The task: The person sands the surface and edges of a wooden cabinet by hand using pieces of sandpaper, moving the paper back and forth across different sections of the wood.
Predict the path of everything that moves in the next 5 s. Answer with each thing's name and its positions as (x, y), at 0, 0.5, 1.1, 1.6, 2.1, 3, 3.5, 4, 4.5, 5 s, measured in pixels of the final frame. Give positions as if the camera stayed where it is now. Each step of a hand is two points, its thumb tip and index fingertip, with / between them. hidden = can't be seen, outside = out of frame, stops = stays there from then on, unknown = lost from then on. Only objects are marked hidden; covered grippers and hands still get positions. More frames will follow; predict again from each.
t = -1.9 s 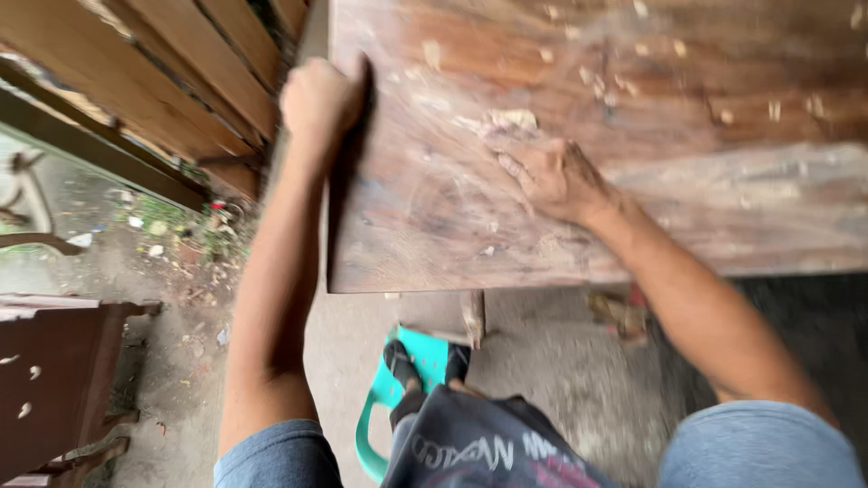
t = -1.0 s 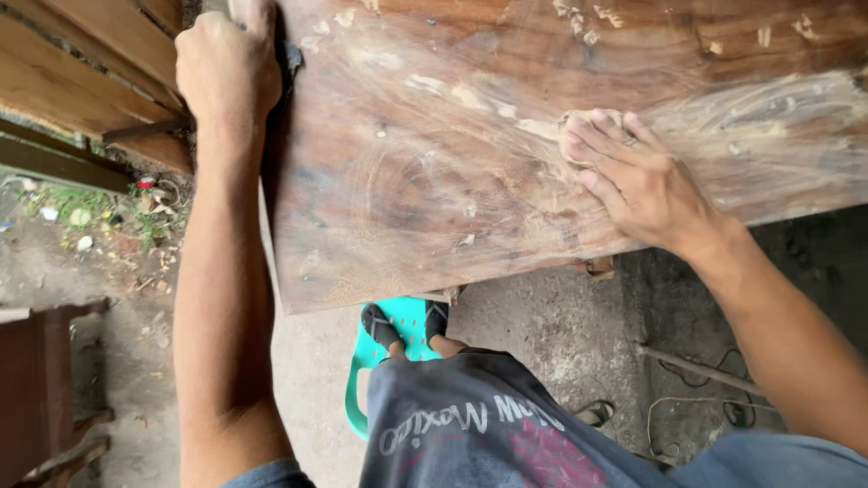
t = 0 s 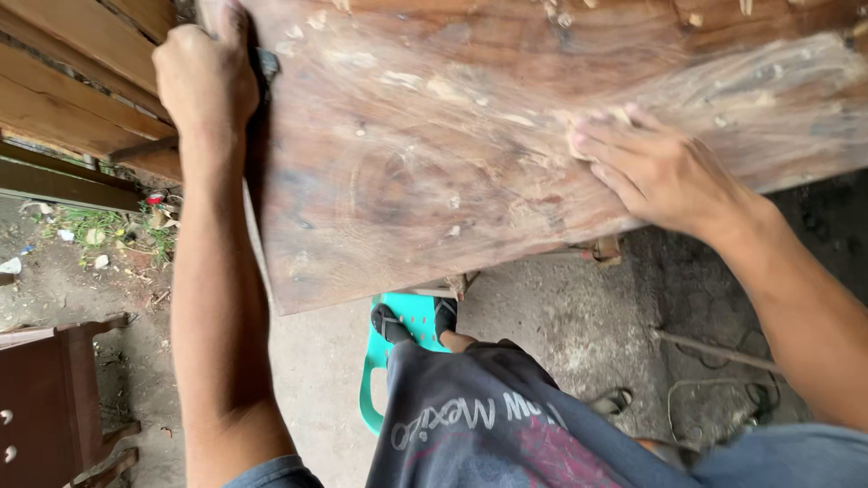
dusty reddish-beige sandpaper piece: (599, 129) (487, 91) (669, 118) (484, 85) (420, 51) outside (346, 2) (358, 20) outside outside
dark gray folded sandpaper piece: (266, 65) (264, 58) (263, 64) (263, 68) (276, 66) (284, 68) (280, 65) (278, 64) (282, 66) (287, 70)
left hand: (232, 2)/(215, 51) (228, 5)/(221, 37) (216, 5)/(215, 44) (218, 36)/(216, 39) (230, 24)/(234, 33) (228, 6)/(240, 54) (232, 22)/(234, 35) (220, 6)/(232, 52) (224, 4)/(236, 53) (229, 8)/(243, 59)
right hand: (572, 164)/(560, 137) (498, 148)/(485, 119) (658, 152)/(643, 126) (475, 132)/(456, 109) (430, 107)/(411, 81) (350, 40)/(336, 22) (361, 16)/(373, 14) (365, 58)/(360, 72) outside outside

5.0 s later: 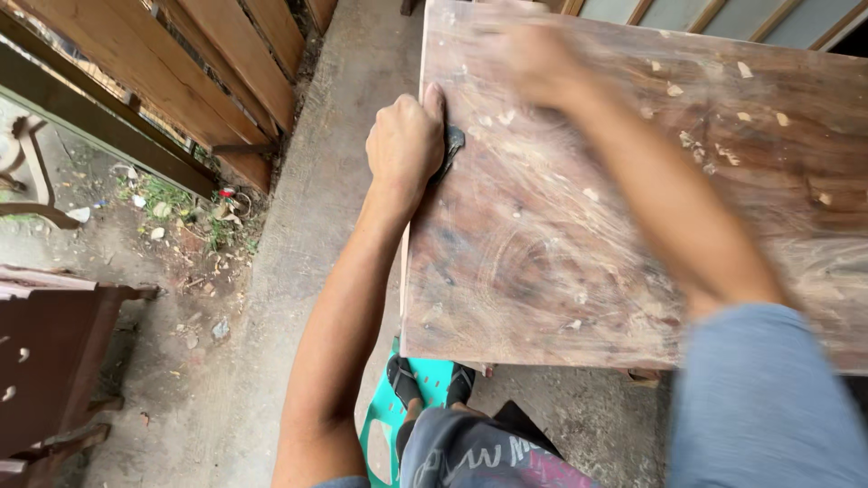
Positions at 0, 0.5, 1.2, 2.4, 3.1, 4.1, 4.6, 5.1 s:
dusty reddish-beige sandpaper piece: (507, 11) (458, 42) (718, 42) (669, 45) hidden (776, 167) (703, 206) (598, 266)
dark gray folded sandpaper piece: (453, 140) (434, 143) (439, 148) (432, 139) (430, 137) (432, 130) (442, 123) (435, 206)
left hand: (434, 84)/(417, 119) (430, 99)/(406, 122) (431, 88)/(410, 123) (433, 82)/(409, 125) (427, 74)/(403, 117) (422, 84)/(405, 123) (424, 84)/(413, 90) (426, 172)/(426, 177)
right hand: (495, 63)/(483, 44) (463, 82)/(462, 75) (694, 47)/(672, 41) (686, 84)/(672, 97) unknown

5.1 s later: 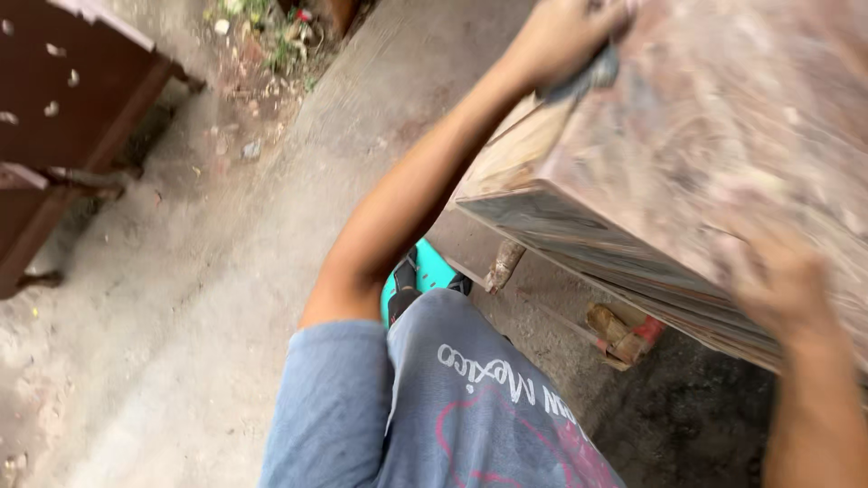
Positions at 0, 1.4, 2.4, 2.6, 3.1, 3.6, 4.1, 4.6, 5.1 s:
dusty reddish-beige sandpaper piece: (746, 190) hidden (633, 356) (577, 348) (510, 271) (498, 236) (440, 154) (545, 107) (535, 151)
dark gray folded sandpaper piece: (591, 73) (531, 132) (476, 211) (492, 252) (484, 309) (507, 289) (728, 75) (664, 73) (675, 73)
left hand: (613, 22)/(596, 38) (598, 78)/(561, 107) (499, 154)/(495, 170) (517, 202)/(511, 212) (496, 265)/(503, 271) (471, 242)/(494, 229) (456, 173)/(458, 147) (525, 131)/(551, 123) (523, 145)/(548, 126)

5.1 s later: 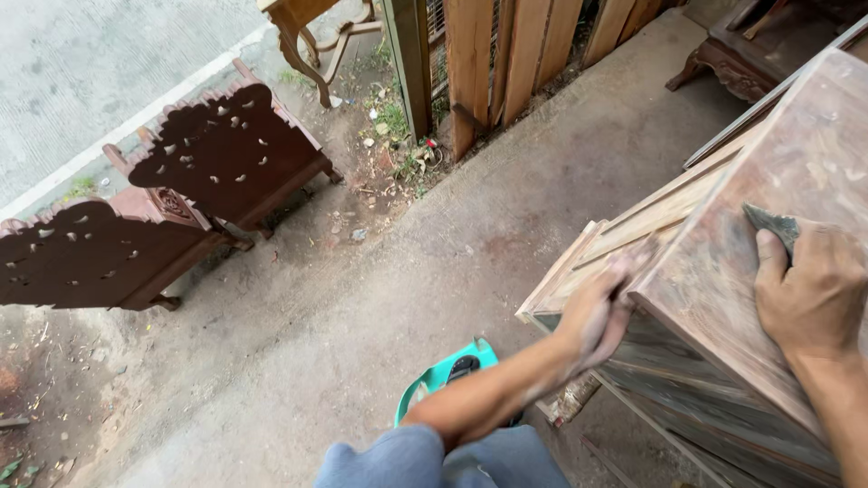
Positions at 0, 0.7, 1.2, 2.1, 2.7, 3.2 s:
dusty reddish-beige sandpaper piece: (635, 263) (660, 239) (646, 267) (718, 165) (781, 86) (775, 95)
dark gray folded sandpaper piece: (773, 226) (783, 226) (784, 226) (798, 219) (784, 223) (794, 213)
left hand: (626, 255)/(648, 246) (644, 253)/(665, 245) (641, 257)/(658, 236) (705, 168)/(736, 171) (772, 87)/(813, 95) (756, 104)/(796, 112)
right hand: (769, 243)/(795, 250) (787, 239)/(809, 255) (789, 228)/(805, 234) (798, 227)/(813, 221) (789, 231)/(804, 221) (790, 230)/(804, 221)

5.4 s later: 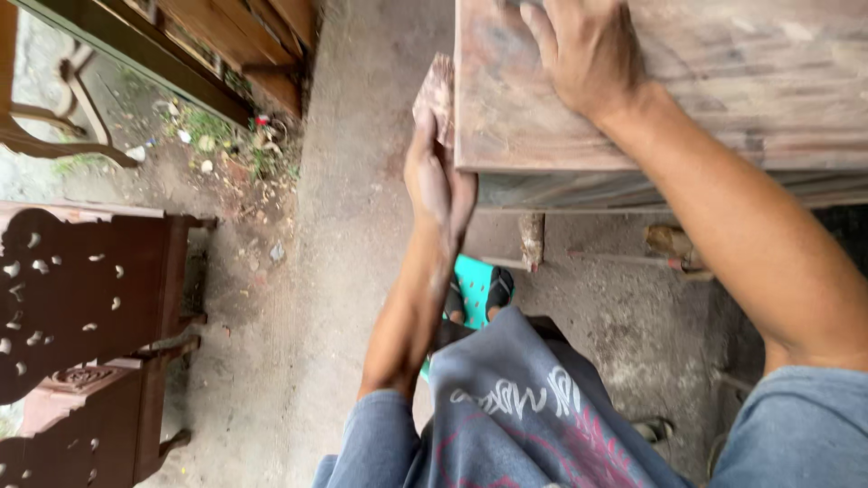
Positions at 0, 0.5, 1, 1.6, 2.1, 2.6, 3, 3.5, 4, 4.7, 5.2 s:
dusty reddish-beige sandpaper piece: (437, 95) (437, 131) (428, 108) outside (426, 58) (493, 243) (397, 229) (604, 272) (570, 265) (705, 203) (593, 181)
dark gray folded sandpaper piece: hidden (516, 4) (509, 11) (511, 10) outside outside (604, 58) (812, 257) (566, 238) (425, 130) (459, 46)
left hand: (426, 121)/(446, 85) (421, 142)/(438, 107) (421, 118)/(441, 92) outside (422, 67)/(455, 54) (451, 235)/(474, 209) (416, 242)/(393, 210) (604, 282)/(611, 273) (567, 260)/(572, 251) (433, 142)/(456, 117) outside

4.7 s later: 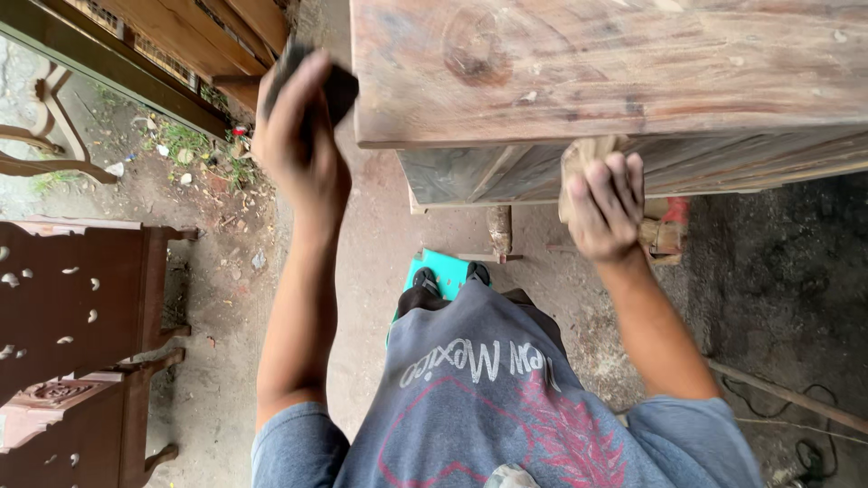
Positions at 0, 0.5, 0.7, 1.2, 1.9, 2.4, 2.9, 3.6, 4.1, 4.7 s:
dusty reddish-beige sandpaper piece: (594, 163) (508, 154) (427, 157) (404, 137) (741, 196) (545, 240) (533, 255) (690, 130) outside outside
dark gray folded sandpaper piece: (315, 87) (380, 38) hidden hidden hidden (413, 190) (503, 232) (440, 56) outside outside
left hand: (327, 100)/(338, 74) outside outside outside/(373, 8) outside/(356, 7) (424, 183)/(382, 127) (507, 238)/(458, 176) (445, 44)/outside outside outside
right hand: (582, 181)/(581, 167) (477, 164)/(469, 142) (429, 166)/(414, 140) (400, 154)/(380, 137) (735, 201)/(738, 179) (564, 234)/(559, 228) (524, 255)/(518, 244) (703, 154)/(692, 134) (591, 20)/outside outside

